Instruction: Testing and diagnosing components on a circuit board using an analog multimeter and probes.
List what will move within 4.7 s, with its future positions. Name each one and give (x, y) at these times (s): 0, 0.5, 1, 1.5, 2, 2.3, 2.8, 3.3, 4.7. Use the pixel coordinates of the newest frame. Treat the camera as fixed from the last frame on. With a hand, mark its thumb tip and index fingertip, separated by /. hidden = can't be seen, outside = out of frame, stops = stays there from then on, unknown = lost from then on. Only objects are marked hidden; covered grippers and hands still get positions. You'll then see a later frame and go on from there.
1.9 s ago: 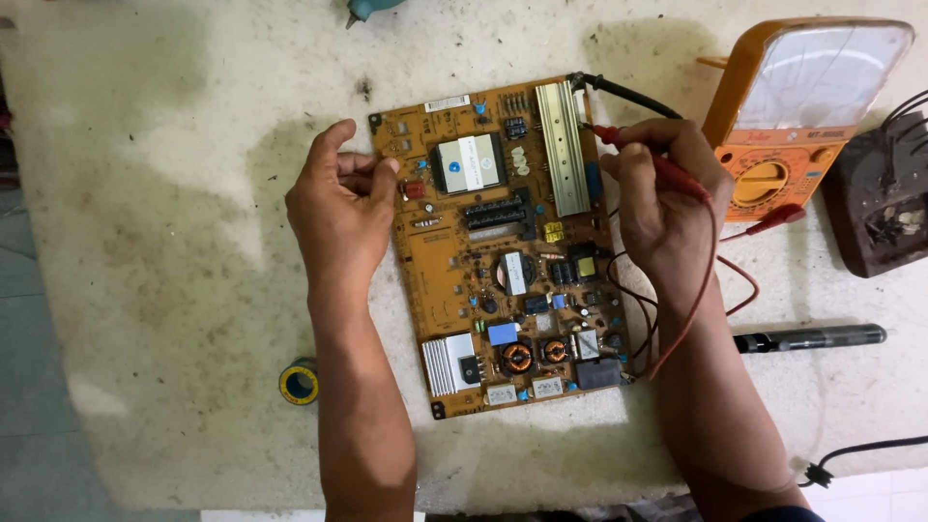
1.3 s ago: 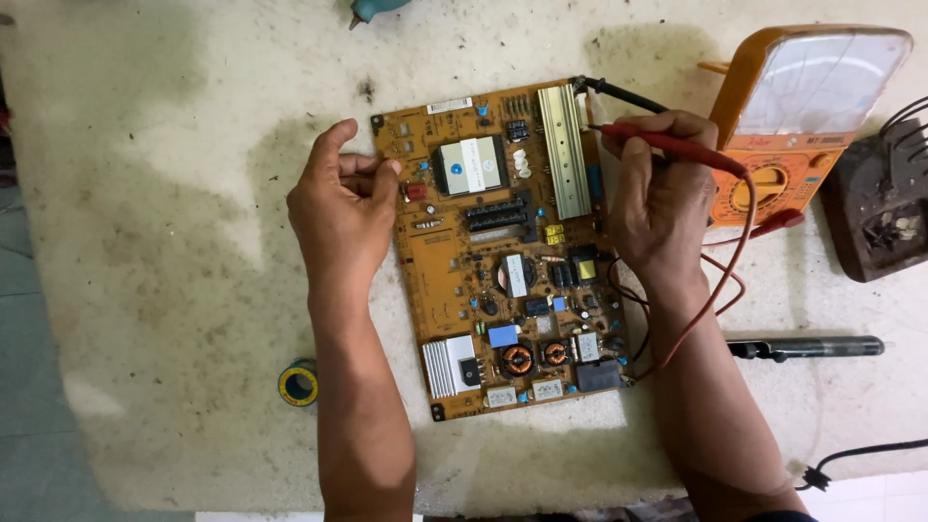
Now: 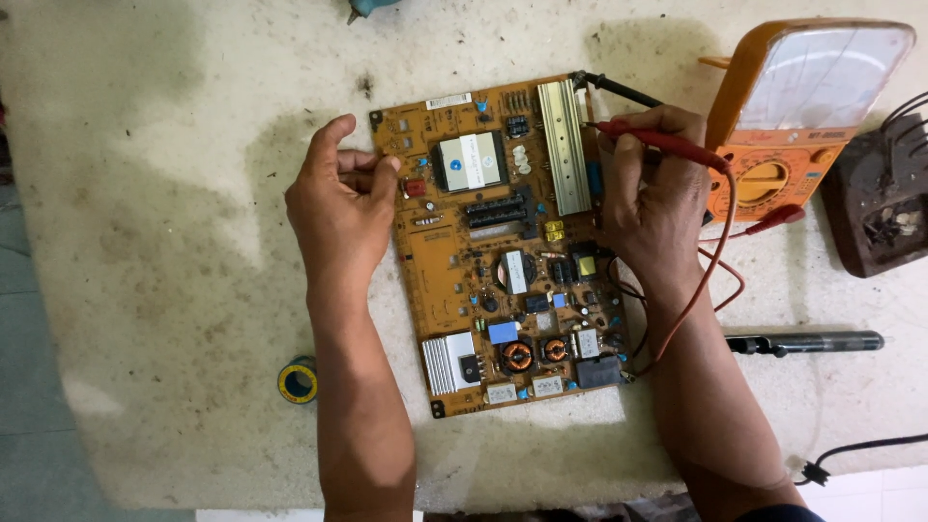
orange-brown power supply circuit board with silver heatsinks: (500, 245) (498, 244) (501, 245) (493, 242) (476, 242) (478, 233) (472, 236) stops
red multimeter probe: (660, 141) (673, 228) (640, 218) (649, 238) (644, 220) (648, 199) (640, 197) (634, 244) (612, 237)
left hand: (386, 164)/(351, 122) (385, 161)/(350, 121) (393, 162)/(356, 126) (392, 149)/(350, 130) (383, 123)/(343, 131) (384, 116)/(343, 120) (386, 122)/(344, 125) (381, 120)/(340, 122) (391, 124)/(341, 123)
right hand: (629, 132)/(635, 118) (638, 197)/(661, 199) (629, 197)/(623, 175) (616, 212)/(601, 189) (605, 206)/(605, 184) (596, 169)/(615, 168) (607, 173)/(623, 160) (614, 225)/(596, 197) (588, 207)/(585, 197)

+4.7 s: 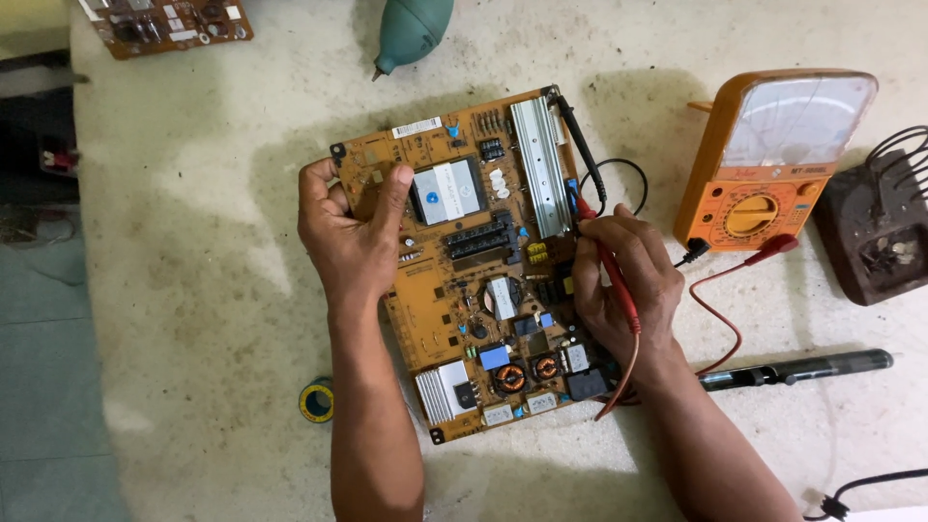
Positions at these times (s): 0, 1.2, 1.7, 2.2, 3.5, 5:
orange-brown power supply circuit board with silver heatsinks: (478, 265) (480, 265) (479, 266) (481, 274) (481, 274) (487, 294)
red multimeter probe: (610, 267) (612, 268) (606, 265) (626, 285) (622, 287) (635, 299)
left hand: (410, 168)/(366, 167) (410, 168)/(363, 167) (411, 169)/(366, 167) (364, 200)/(338, 180) (358, 206)/(325, 181) (360, 239)/(310, 183)
right hand: (588, 239)/(584, 230) (586, 236)/(581, 231) (579, 236)/(576, 228) (602, 267)/(602, 252) (596, 259)/(595, 252) (610, 272)/(609, 258)

